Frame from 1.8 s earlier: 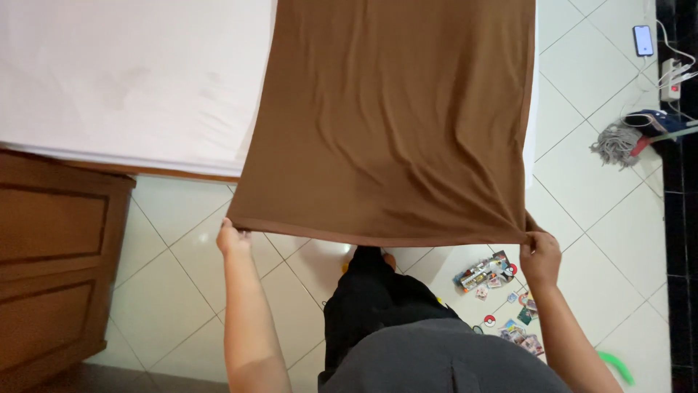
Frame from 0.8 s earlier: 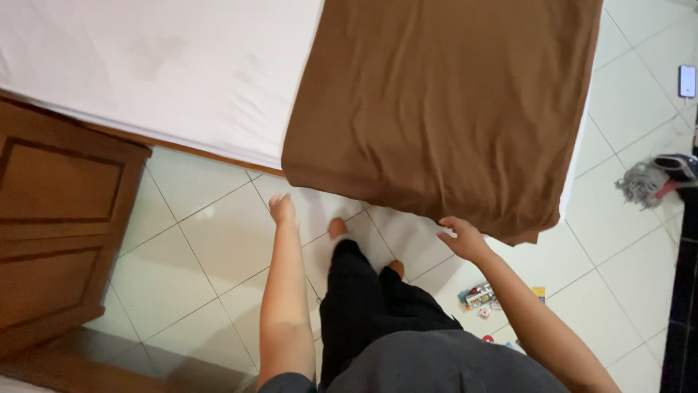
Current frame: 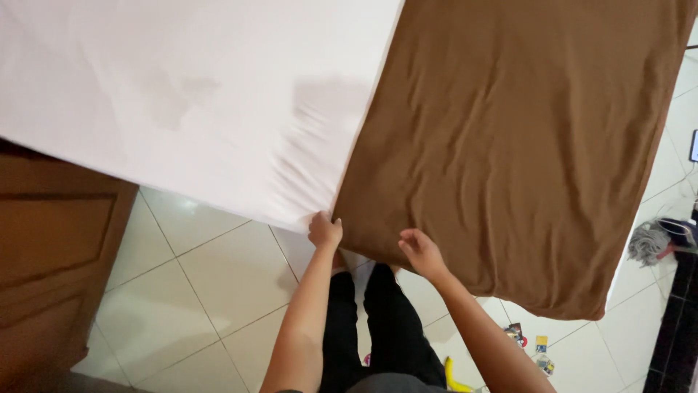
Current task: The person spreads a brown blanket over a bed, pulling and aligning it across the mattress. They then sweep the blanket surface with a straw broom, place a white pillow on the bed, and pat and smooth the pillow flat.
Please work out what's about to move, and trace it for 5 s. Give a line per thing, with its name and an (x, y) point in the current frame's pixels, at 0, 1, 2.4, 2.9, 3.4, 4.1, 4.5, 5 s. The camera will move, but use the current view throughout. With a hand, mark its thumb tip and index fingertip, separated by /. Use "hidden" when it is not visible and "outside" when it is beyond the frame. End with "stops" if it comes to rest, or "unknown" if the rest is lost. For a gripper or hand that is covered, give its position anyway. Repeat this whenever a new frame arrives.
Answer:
brown blanket: (529, 109) (538, 136) (535, 120) (507, 115) (514, 115) (532, 119) (501, 128) (484, 131)
left hand: (340, 220)/(328, 214) (329, 243)/(320, 246) (489, 260)/(493, 244) (511, 283)/(511, 230) (498, 281)/(487, 225) (411, 231)/(416, 204) (348, 198)/(342, 199) (331, 206)/(331, 212)
right hand: (401, 243)/(404, 235) (388, 255)/(391, 250) (535, 317)/(527, 321) (597, 317)/(592, 321) (646, 337)/(665, 347) (437, 291)/(440, 300) (410, 282)/(402, 288) (366, 271)/(356, 275)

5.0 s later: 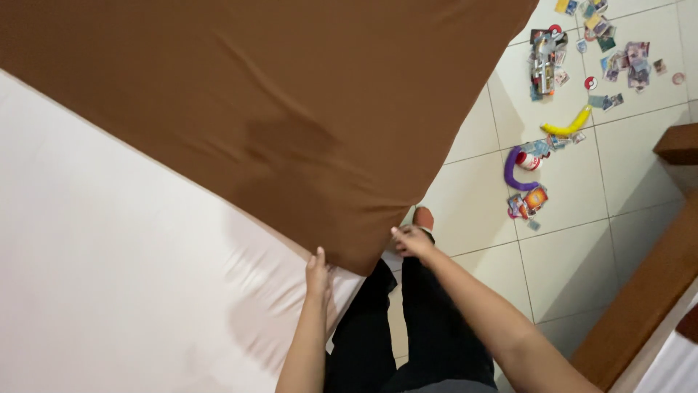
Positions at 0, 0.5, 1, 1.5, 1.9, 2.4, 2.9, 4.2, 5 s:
brown blanket: (278, 76) (285, 84) (287, 90) (285, 68) (289, 51) (300, 41) (310, 27) (292, 5) outside
left hand: (321, 248)/(329, 246) (355, 262)/(359, 264) (365, 267)/(366, 274) (355, 252)/(348, 252) (381, 196)/(377, 189) (459, 117)/(419, 83) (461, 122)/(410, 93) (475, 104)/(428, 80) (415, 86)/(401, 64)
right hand: (393, 228)/(396, 235) (382, 245)/(390, 257) (378, 248)/(378, 253) (419, 206)/(415, 207) (421, 184)/(416, 182) (470, 134)/(462, 138) (489, 91)/(487, 94) outside (430, 104)/(441, 74)

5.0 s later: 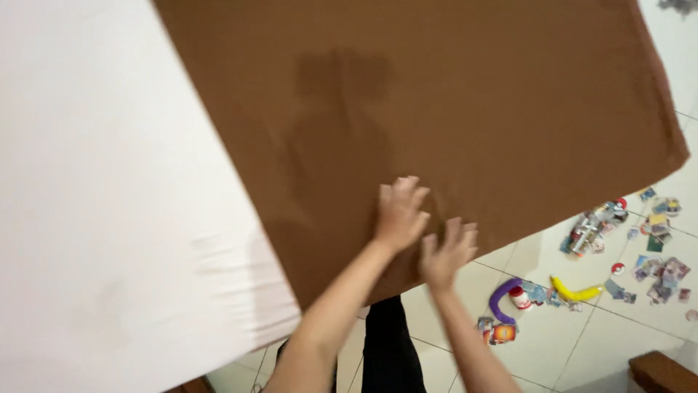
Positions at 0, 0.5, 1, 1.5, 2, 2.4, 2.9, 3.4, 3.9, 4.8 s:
brown blanket: (414, 98) (409, 85) (391, 94) (381, 89) (365, 64) (433, 32) stops
left hand: (426, 216)/(425, 189) (297, 216)/(290, 217) (305, 222)/(301, 230) (319, 247)/(320, 245) (333, 246)/(331, 251) (371, 301)/(370, 297) outside outside outside outside
right hand: (430, 238)/(456, 221) (311, 288)/(332, 270) (322, 282)/(329, 284) (318, 278)/(322, 276) (383, 311)/(385, 312) outside outside outside outside outside

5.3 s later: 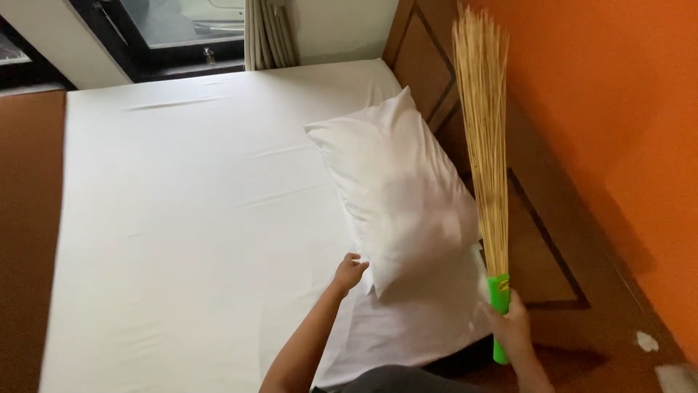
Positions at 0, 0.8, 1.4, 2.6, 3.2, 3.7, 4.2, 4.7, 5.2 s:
straw broom with green handle: (491, 191) (308, 210) (346, 203) (243, 204) (149, 336) outside hidden hidden hidden
white pillow: (395, 191) (329, 295) (317, 282) (269, 322) outside outside outside outside outside
left hand: (368, 263)/(358, 257) (331, 331)/(325, 332) (296, 344)/(285, 362) (210, 370)/(206, 372) outside outside outside outside outside
right hand: (482, 302)/(496, 288) (374, 271)/(375, 252) (373, 257)/(384, 263) (302, 253)/(302, 249) (257, 337)/(258, 332) outside outside outside outside

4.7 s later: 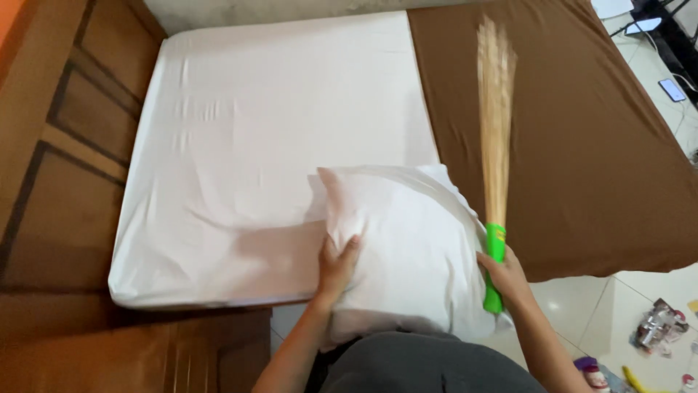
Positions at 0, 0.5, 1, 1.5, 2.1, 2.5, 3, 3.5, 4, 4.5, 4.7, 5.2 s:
straw broom with green handle: (496, 172) (379, 167) (538, 172) (428, 210) (454, 167) (500, 129) (480, 134) (527, 98) (470, 112) (442, 115) (470, 83) (437, 72)
white pillow: (401, 253) (329, 219) (298, 201) stops
left hand: (356, 237)/(346, 226) (283, 212)/(266, 202) (395, 199)/(390, 191) (451, 186)/(446, 182) (451, 187)/(446, 184) (455, 198)/(449, 198) (472, 197)/(453, 173) (483, 200)/(451, 172) (486, 200)/(450, 176) (488, 198)/(451, 176) (488, 197)/(452, 175) (486, 203)/(452, 180)
right hand: (480, 255)/(486, 248) (406, 251)/(414, 234) (533, 240)/(546, 232) (465, 265)/(466, 248) (478, 220)/(479, 210) (510, 186)/(513, 183) (516, 189)/(512, 181) (537, 162)/(538, 164) (517, 158)/(515, 148) (473, 153)/(473, 149) (510, 128)/(510, 121) (465, 118)/(464, 114)

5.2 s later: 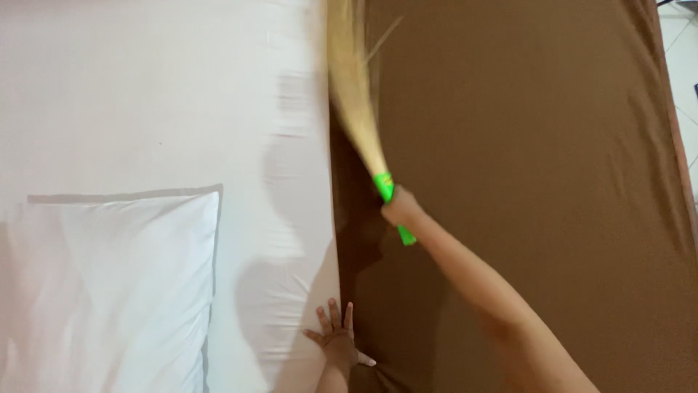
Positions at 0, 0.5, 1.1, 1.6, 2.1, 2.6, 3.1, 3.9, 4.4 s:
straw broom with green handle: (362, 120) (453, 61) (386, 78) (405, 71) (359, 115) (429, 46) (388, 77) (362, 37) (362, 38)
left hand: (374, 368)/(346, 305) (374, 370)/(348, 305) (377, 366)/(350, 302) (382, 358)/(355, 296) (378, 360)/(355, 295) (381, 352)/(354, 291) (379, 354)/(354, 290) (381, 345)/(356, 282) (380, 349)/(357, 285)
right hand: (388, 204)/(392, 193) (436, 133)/(448, 131) (417, 143)/(424, 142) (435, 145)/(452, 134) (411, 174)/(412, 164) (408, 125)/(413, 125) (391, 169)/(394, 161) (412, 121)/(417, 86) (413, 126)/(412, 91)

